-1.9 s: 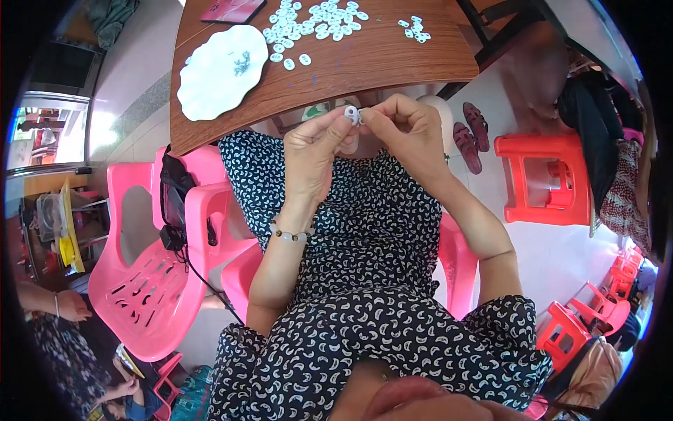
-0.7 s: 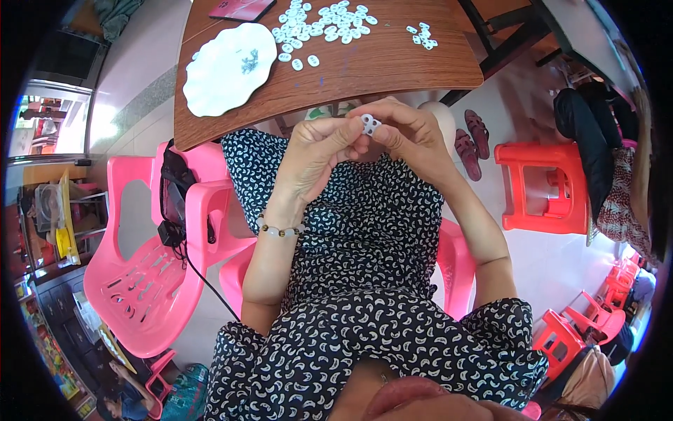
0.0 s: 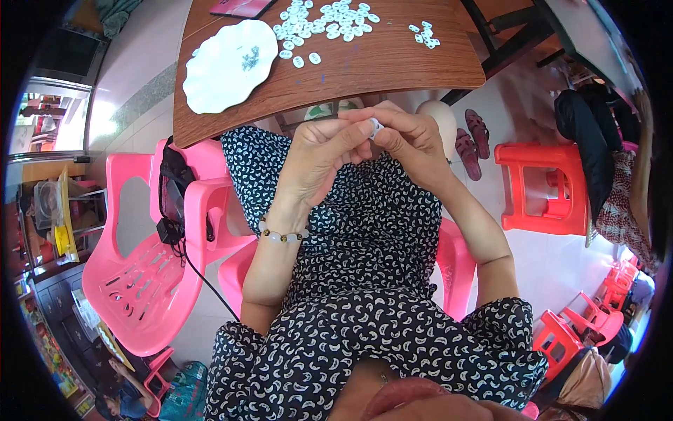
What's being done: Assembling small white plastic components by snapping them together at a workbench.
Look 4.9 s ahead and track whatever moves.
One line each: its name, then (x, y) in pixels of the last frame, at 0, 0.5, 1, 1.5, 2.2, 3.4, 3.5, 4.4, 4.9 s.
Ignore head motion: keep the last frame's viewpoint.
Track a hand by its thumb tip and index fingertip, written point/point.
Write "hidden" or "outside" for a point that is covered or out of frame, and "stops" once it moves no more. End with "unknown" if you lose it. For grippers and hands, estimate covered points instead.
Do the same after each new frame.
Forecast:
white oval plastic housing: (374, 127) (375, 128) (373, 111) (369, 115) (392, 21) hidden hidden hidden hidden
left hand: (359, 126)/(372, 128) (359, 131)/(369, 135) (357, 108)/(372, 120) (353, 109)/(367, 124) (304, 73)/(305, 88) (310, 81)/(301, 98) stops
right hand: (377, 136)/(353, 115) (371, 136)/(353, 120) (391, 116)/(357, 93) (377, 117)/(352, 100) (395, 24)/(382, 20) (307, 26)/(296, 24) (312, 29)/(302, 27) (300, 32)/(301, 31) (298, 29)/(299, 26)

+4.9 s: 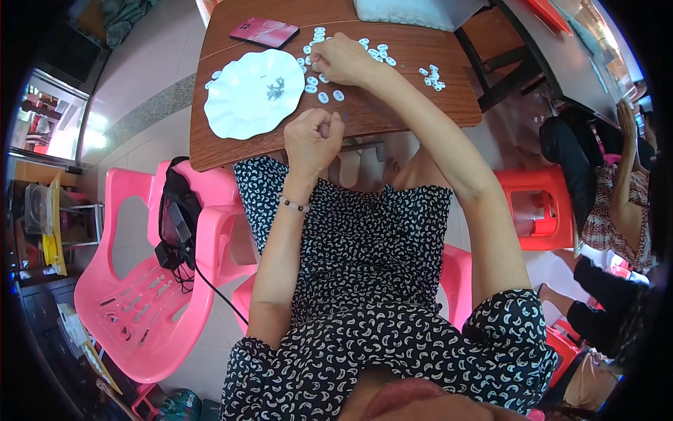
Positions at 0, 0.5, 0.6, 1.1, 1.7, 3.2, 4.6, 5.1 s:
small white plastic insert: hidden (368, 73) (372, 81) (367, 108) (374, 138) (389, 149) stops
left hand: (337, 116)/(328, 130) (261, 76)/(260, 73) (253, 74)/(252, 73) (260, 76)/(257, 80) (371, 137)/(373, 148) (377, 144)/(379, 150) (377, 152)/(377, 157) (366, 143)/(374, 154)
right hand: (319, 64)/(319, 61) (369, 74)/(371, 71) (374, 86)/(376, 83) (374, 113)/(371, 105) (381, 144)/(377, 134) (396, 147)/(393, 151) (390, 154)/(391, 159) (391, 153)/(390, 158)

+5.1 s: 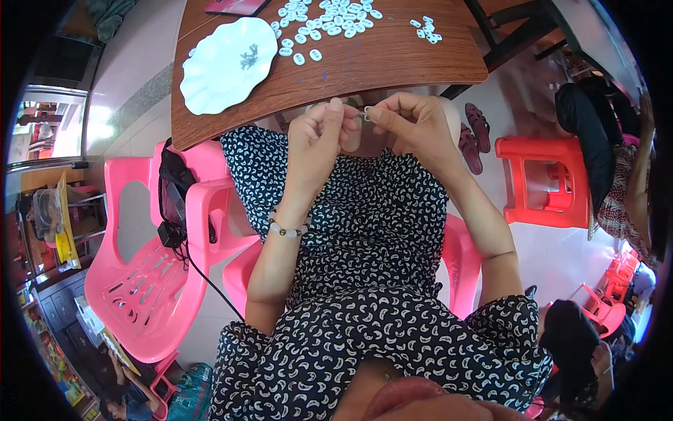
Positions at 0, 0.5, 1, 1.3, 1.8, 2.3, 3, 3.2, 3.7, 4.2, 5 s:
white oval plastic housing: (316, 55) (316, 55) (316, 55) (312, 54) (341, 73) (361, 104) (363, 107) (364, 108) (366, 113) (368, 118) (373, 119)
small white plastic insert: (369, 114) (368, 115) (380, 103) (382, 103) (388, 99) (384, 111) (383, 111) (382, 111) (375, 113) (378, 120) (380, 121)
tiny metal spring: (361, 113) (366, 107) (371, 102) (373, 103) (379, 97) (375, 109) (375, 110) (374, 111) hidden hidden hidden
left hand: (344, 105)/(357, 116) (358, 109)/(361, 115) (322, 73)/(320, 63) (314, 56)/(306, 50) (335, 73)/(340, 64) (348, 105)/(359, 98) (353, 108)/(361, 99) (354, 108)/(362, 99) (359, 113)/(365, 104) (352, 113)/(363, 111) (358, 116)/(370, 121)
right hand: (375, 114)/(375, 120) (374, 115)/(376, 121) (384, 105)/(383, 110) (387, 104)/(386, 109) (395, 101)/(391, 104) (389, 111)/(388, 114) (386, 111)/(390, 118) (387, 111)/(387, 118) (379, 118)/(383, 121) (377, 130)/(362, 100) (376, 129)/(360, 101)

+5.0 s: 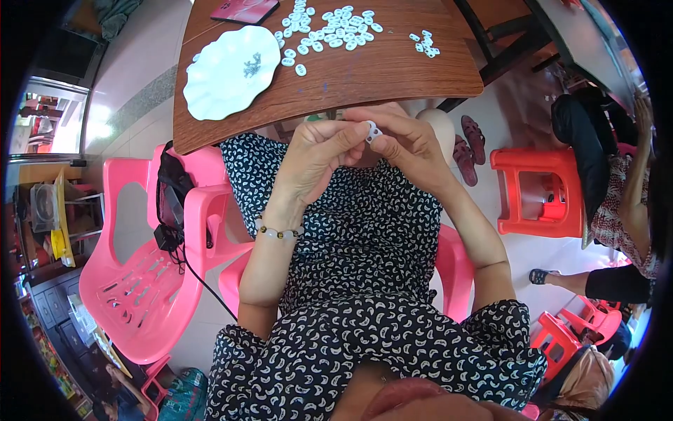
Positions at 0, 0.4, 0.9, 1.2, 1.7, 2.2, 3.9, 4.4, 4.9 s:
white oval plastic housing: (371, 131) (376, 133) (383, 131) (381, 120) (371, 122) (369, 114) hidden hidden hidden
left hand: (357, 127)/(367, 132) (360, 131)/(370, 137) (366, 134)/(377, 136) (362, 119)/(376, 128) (355, 118)/(367, 122) (351, 111)/(362, 118) (316, 90)/(317, 95) stops
right hand: (373, 140)/(359, 113) (374, 146)/(356, 123) (376, 142)/(361, 124) (390, 131)/(364, 105) (372, 129)/(354, 109) (368, 123)/(352, 110) outside (381, 16)/(378, 7) (361, 26)/(356, 22)

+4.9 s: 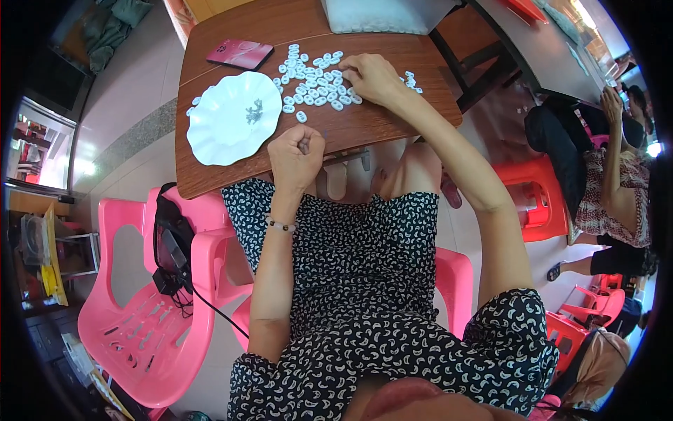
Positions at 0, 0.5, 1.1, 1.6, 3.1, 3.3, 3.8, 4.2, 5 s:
small white plastic insert: hidden hidden hidden hidden (375, 159) (374, 158) (375, 164) (395, 148) (376, 149)
right hand: (350, 71)/(344, 67) (316, 81)/(309, 75) (309, 53)/(301, 53) (306, 63)/(301, 57) (377, 164)/(371, 154) (378, 166)/(373, 152) (385, 168)/(379, 156) (400, 145)/(393, 147) (382, 149)/(376, 147)

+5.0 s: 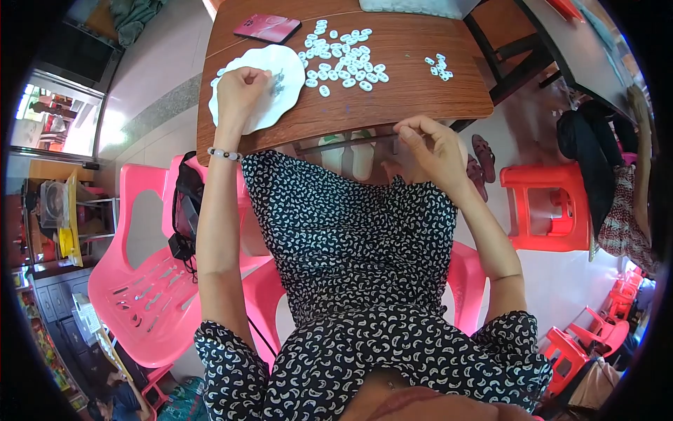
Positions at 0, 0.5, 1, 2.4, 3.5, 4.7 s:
small white plastic insert: (400, 129) (334, 79) (268, 68) (373, 109) (408, 142) (410, 146)
left hand: (267, 74)/(263, 78) (256, 64)/(262, 71) (260, 66)/(263, 65) (369, 100)/(373, 117) (387, 143)/(391, 147) unknown
right hand: (405, 130)/(400, 128) (342, 82)/(338, 78) (269, 69)/(272, 73) (378, 114)/(380, 107) (410, 145)/(409, 141) (417, 146)/(415, 152)

